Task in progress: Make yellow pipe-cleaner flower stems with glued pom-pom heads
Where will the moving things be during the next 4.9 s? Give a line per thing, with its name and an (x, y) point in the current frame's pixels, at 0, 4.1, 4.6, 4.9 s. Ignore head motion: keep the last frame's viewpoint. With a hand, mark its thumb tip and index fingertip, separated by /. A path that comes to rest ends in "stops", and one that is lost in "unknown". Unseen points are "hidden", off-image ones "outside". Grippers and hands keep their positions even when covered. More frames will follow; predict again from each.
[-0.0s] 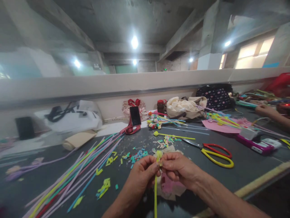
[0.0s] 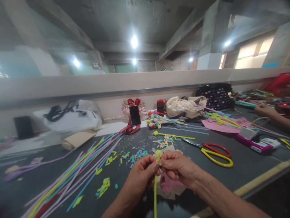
yellow pipe-cleaner stem with pom-pom head: (155, 183) (152, 170) stops
short yellow pipe-cleaner piece: (159, 162) (151, 156) stops
left hand: (161, 162)/(157, 169) (153, 156)/(156, 164) (152, 156)/(154, 163) (152, 156)/(152, 166)

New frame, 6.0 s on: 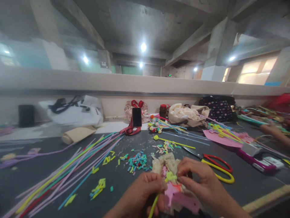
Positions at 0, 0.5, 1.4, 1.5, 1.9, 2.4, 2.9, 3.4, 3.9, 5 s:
yellow pipe-cleaner stem with pom-pom head: (158, 196) (152, 203) (152, 204) (152, 205) (152, 205) (151, 195) (165, 188) (165, 188) (163, 187) (163, 177)
left hand: (167, 182)/(167, 197) (166, 192)/(165, 201) (166, 193)/(166, 202) (166, 193)/(166, 203) (167, 194)/(165, 203) (165, 179)/(163, 191) (169, 184)/(166, 200) (168, 179)/(165, 198) (170, 185)/(165, 193) (159, 166)/(158, 185)
right hand: (179, 178)/(180, 185) (178, 185)/(178, 191) (176, 188)/(177, 195) (176, 187)/(177, 196) (176, 186)/(177, 195) (180, 178)/(173, 177) (172, 203)/(163, 176) (170, 192)/(166, 187) (172, 189)/(164, 169) (161, 171)/(164, 182)

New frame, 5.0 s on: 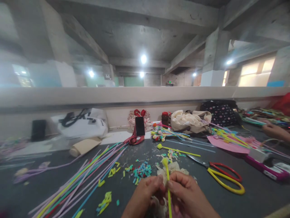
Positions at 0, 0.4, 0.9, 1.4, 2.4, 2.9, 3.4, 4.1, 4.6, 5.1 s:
yellow pipe-cleaner stem with pom-pom head: (169, 188) (168, 188) (163, 192) (163, 194) (175, 187) (171, 190) (166, 194) (163, 193) (134, 198) (80, 213)
left hand: (164, 176)/(164, 197) (163, 177)/(160, 188) (161, 177)/(160, 188) (166, 184)/(162, 187) (163, 182)/(160, 185) (165, 185)/(165, 186) (165, 183)/(162, 191) (164, 180)/(164, 189) (141, 167)/(145, 169) (97, 163)/(101, 164)
right hand: (166, 182)/(169, 193) (164, 181)/(171, 192) (160, 186)/(166, 199) (167, 178)/(170, 190) (170, 176)/(172, 185) (167, 181)/(168, 191) (163, 188)/(163, 200) (161, 197)/(166, 214) unknown

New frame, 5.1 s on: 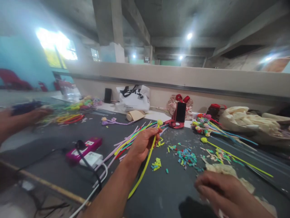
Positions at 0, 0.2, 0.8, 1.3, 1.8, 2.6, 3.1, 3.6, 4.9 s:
yellow pipe-cleaner stem with pom-pom head: (148, 162) (147, 163) (151, 164) (154, 166) (157, 166) (226, 178) (221, 182) (223, 188) (209, 197)
short yellow pipe-cleaner piece: hidden hidden hidden hidden (174, 147) (236, 169) (229, 171) (235, 180) hidden
left hand: (158, 131)/(160, 133) (157, 131)/(160, 133) (162, 134)/(166, 136) (167, 137)/(169, 140) (170, 138)/(172, 142) (236, 166)/(232, 176) (233, 171)/(226, 179) (240, 181)/(227, 187) (221, 188)/(217, 189)

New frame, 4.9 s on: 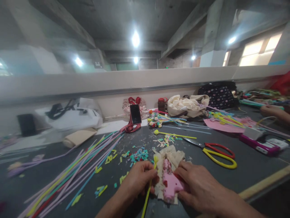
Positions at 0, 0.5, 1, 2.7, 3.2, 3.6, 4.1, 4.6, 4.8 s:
yellow pipe-cleaner stem with pom-pom head: (149, 189) (150, 186) (149, 178) (149, 175) (148, 175) (147, 175) (144, 179) (146, 182) (151, 184)
pink hot glue gun: (172, 183) (195, 154) (189, 158) hidden hidden hidden (174, 169) (171, 180) (171, 180)
left hand: (158, 173)/(156, 176) (158, 176)/(157, 178) (156, 161)/(153, 169) (156, 162)/(152, 171) (156, 162)/(151, 171) (155, 162)/(151, 171) (152, 157)/(148, 167) (155, 161)/(150, 170) (160, 166)/(155, 175)
right hand: (185, 193)/(178, 184) (197, 158)/(190, 160) (196, 167)/(185, 176) unknown

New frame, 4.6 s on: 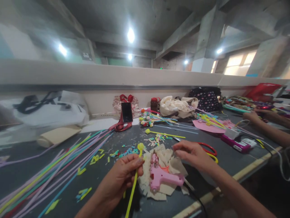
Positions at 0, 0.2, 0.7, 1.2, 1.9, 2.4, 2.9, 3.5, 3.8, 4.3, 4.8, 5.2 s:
yellow pipe-cleaner stem with pom-pom head: (135, 182) (141, 183) (145, 185) (146, 185) (143, 193) (143, 193) (143, 193) (140, 189) (141, 184) (144, 184) (144, 172) (143, 172)
left hand: (145, 160)/(140, 169) (150, 164)/(145, 174) (154, 169)/(151, 180) (154, 172)/(156, 183) (156, 179)/(158, 190) (158, 180)/(157, 192) (158, 179)/(157, 191) (155, 170)/(156, 181) (152, 166)/(155, 177) (155, 169)/(156, 182) (149, 159)/(151, 162) (144, 160)/(151, 163)
right hand: (176, 156)/(172, 154) (174, 159)/(171, 158) (159, 171)/(157, 173) (167, 163)/(166, 169) (166, 169)/(165, 174) (165, 169)/(164, 174) (164, 170)/(163, 175) (172, 158)/(168, 158) (168, 158)/(170, 160) (164, 171)/(153, 163) (149, 182)/(146, 188) (137, 174)/(140, 186)

